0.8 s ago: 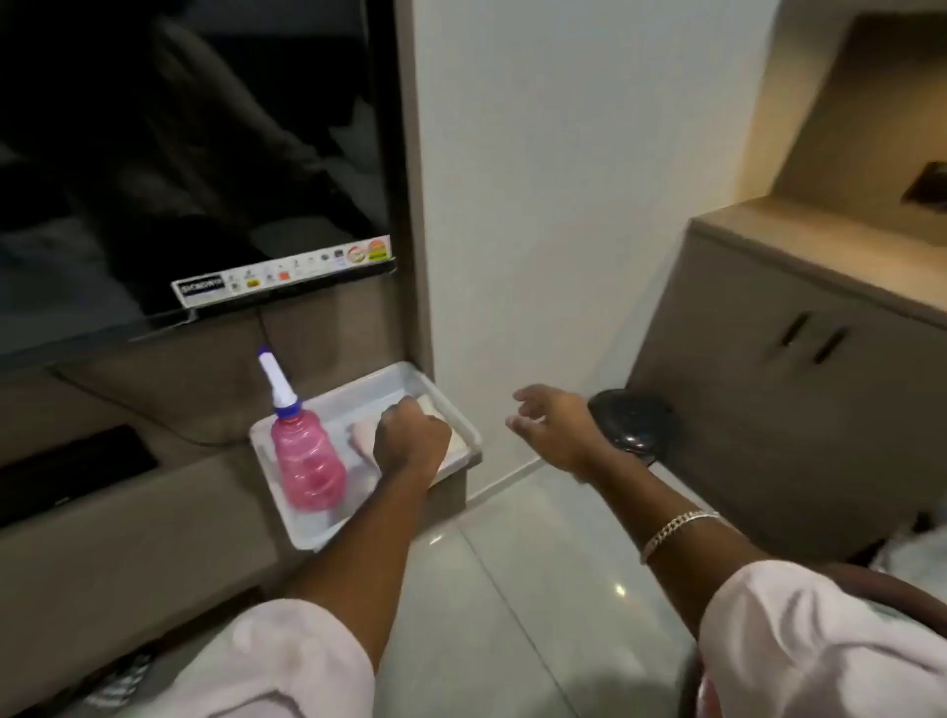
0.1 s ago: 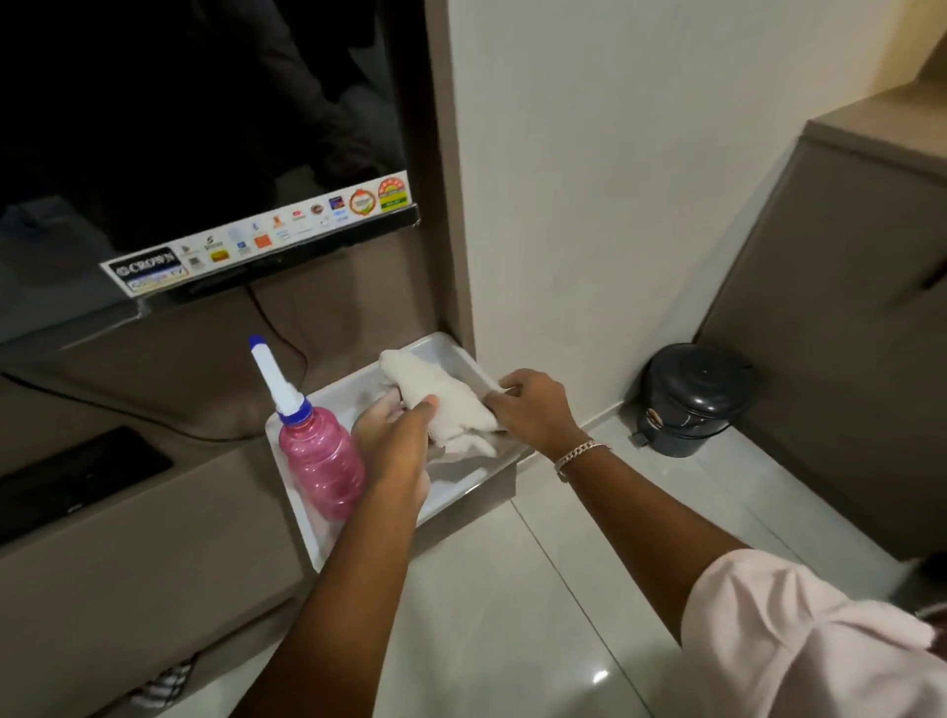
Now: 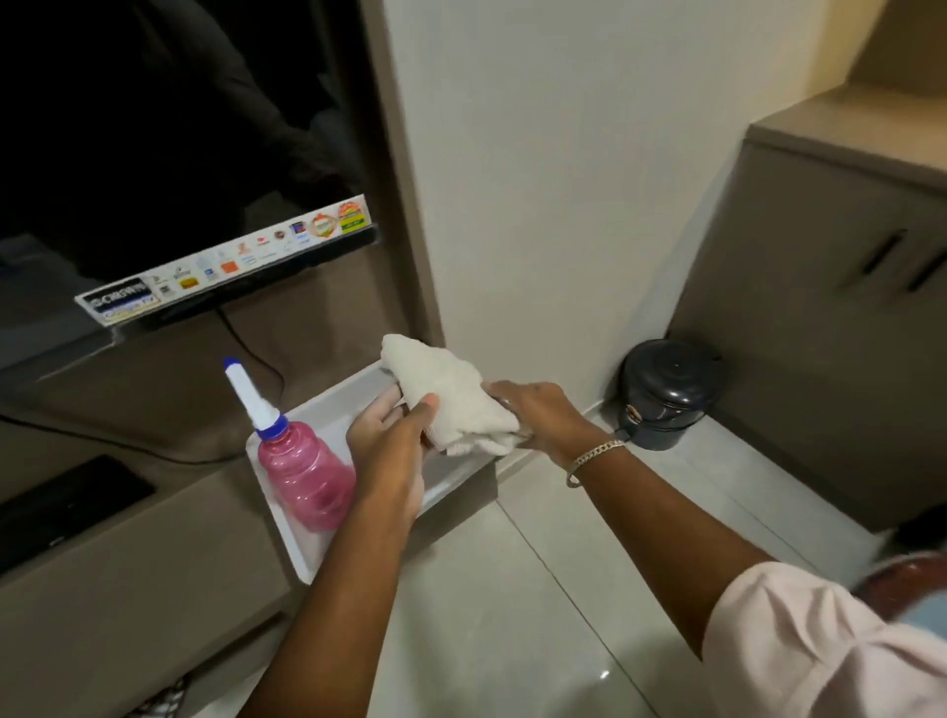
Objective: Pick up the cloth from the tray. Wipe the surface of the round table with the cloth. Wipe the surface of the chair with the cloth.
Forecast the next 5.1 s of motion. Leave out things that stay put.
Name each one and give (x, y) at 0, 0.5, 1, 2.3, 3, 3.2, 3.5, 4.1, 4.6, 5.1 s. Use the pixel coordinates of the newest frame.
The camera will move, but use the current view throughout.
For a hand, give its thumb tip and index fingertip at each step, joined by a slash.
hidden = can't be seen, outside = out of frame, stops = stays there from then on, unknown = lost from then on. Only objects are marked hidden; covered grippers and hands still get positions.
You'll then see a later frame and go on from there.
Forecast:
white folded cloth: (451, 397) outside hidden outside hidden hidden hidden outside outside outside
left hand: (435, 404)/(417, 384) outside unknown
right hand: (485, 389)/(489, 411) outside unknown

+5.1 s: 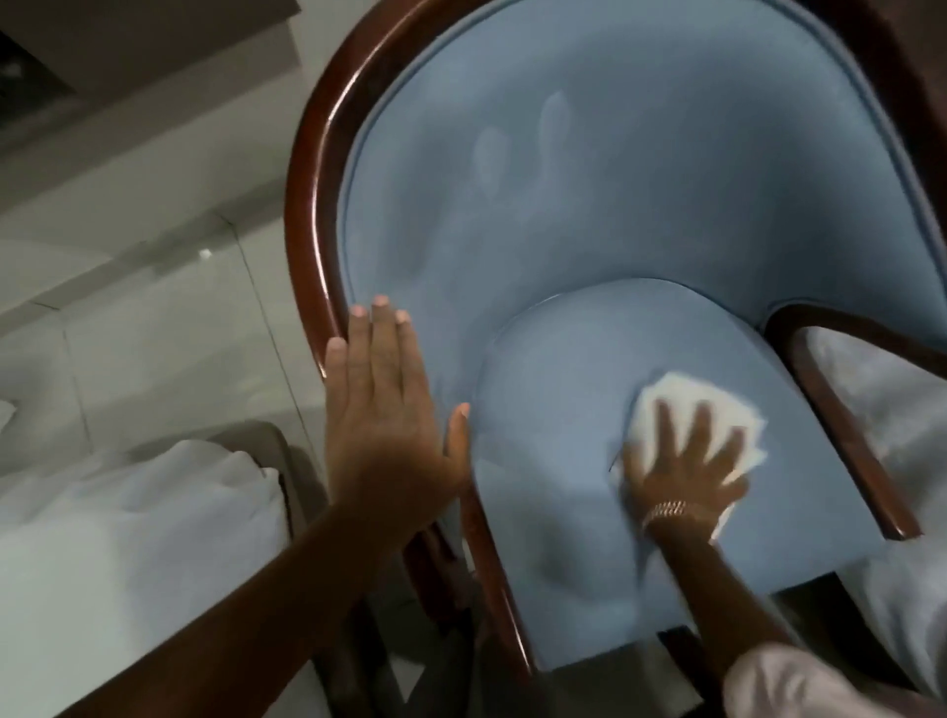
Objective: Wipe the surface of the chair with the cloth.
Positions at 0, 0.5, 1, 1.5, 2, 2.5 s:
white folded cloth: (692, 434) (631, 458) (456, 187) (583, 121) (525, 229) outside
left hand: (453, 391)/(389, 317) (415, 255)/(364, 149) (486, 18)/outside (484, 21)/outside (497, 10)/outside outside
right hand: (629, 447)/(658, 401) (596, 449)/(620, 416) (450, 145)/(524, 143) (581, 93)/(638, 94) (550, 195)/(600, 202) outside

